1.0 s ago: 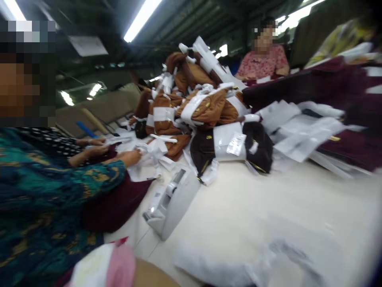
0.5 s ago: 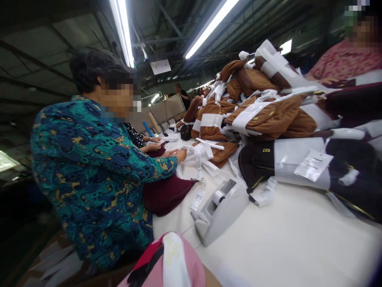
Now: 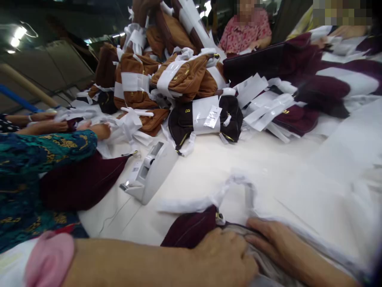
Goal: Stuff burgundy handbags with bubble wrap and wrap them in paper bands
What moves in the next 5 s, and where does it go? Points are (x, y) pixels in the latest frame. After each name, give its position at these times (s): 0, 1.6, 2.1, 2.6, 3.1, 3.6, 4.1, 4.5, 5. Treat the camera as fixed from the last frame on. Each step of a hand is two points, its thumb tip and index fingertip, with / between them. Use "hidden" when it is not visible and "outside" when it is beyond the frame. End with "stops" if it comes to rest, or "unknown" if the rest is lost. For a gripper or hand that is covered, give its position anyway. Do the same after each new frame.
burgundy handbag: (221, 243) (268, 269) (245, 272) (237, 246) (236, 236) (238, 256) (231, 247) (234, 274) (240, 234)
left hand: outside/(250, 272) (239, 222)/(225, 203) (233, 235)/(229, 199) (198, 237)/(190, 195) (202, 239)/(199, 194) (187, 269)/(217, 248) (183, 256)/(197, 239) (233, 263)/(238, 224) (288, 234)/(277, 215)

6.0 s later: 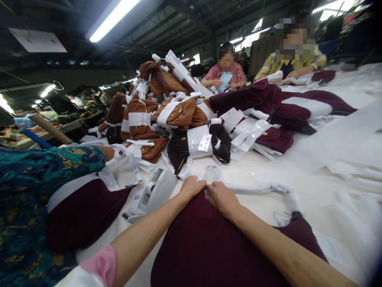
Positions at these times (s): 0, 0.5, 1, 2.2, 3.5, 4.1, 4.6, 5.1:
burgundy handbag: (230, 247) (235, 259) (250, 262) outside (236, 286) outside stops
folded white paper padding strip: outside outside outside outside outside outside (263, 282) (230, 247)
left hand: (205, 183)/(200, 186) (203, 185)/(200, 186) (229, 201)/(223, 195) outside outside outside outside/(246, 274) outside
right hand: (209, 195)/(208, 191) (221, 197)/(221, 201) (267, 217)/(255, 214) outside outside unknown

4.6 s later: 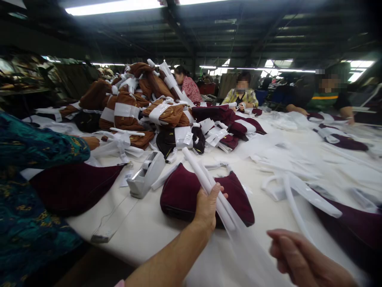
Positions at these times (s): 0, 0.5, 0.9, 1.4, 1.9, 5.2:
burgundy handbag: (206, 198) (206, 198) (206, 198) (206, 198) (206, 198) (212, 191)
folded white paper padding strip: (218, 199) (205, 189) (215, 199) (208, 200) (208, 200) (216, 221)
left hand: (220, 184)/(213, 181) (208, 187)/(211, 187) (196, 179)/(199, 176) (206, 187)/(203, 181) (186, 203)/(190, 200) (203, 209)/(199, 213)
right hand: (274, 237)/(265, 227) (223, 208)/(220, 208) (236, 234)/(234, 224) (221, 226)/(230, 200) (234, 224)/(230, 213) (229, 282)/(221, 268)

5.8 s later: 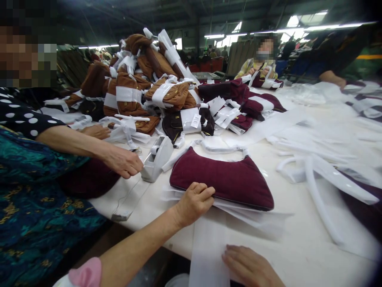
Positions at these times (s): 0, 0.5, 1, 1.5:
burgundy handbag: (221, 179) (224, 167) (224, 165) (223, 172)
folded white paper padding strip: (230, 209) (241, 193) (236, 189) (231, 197)
left hand: (212, 200)/(209, 203) (215, 188)/(216, 187) (218, 182)/(215, 184) (215, 202)/(215, 195)
right hand: (235, 270)/(223, 261) (226, 195)/(227, 189) (225, 187)/(229, 183) (224, 194)/(225, 194)

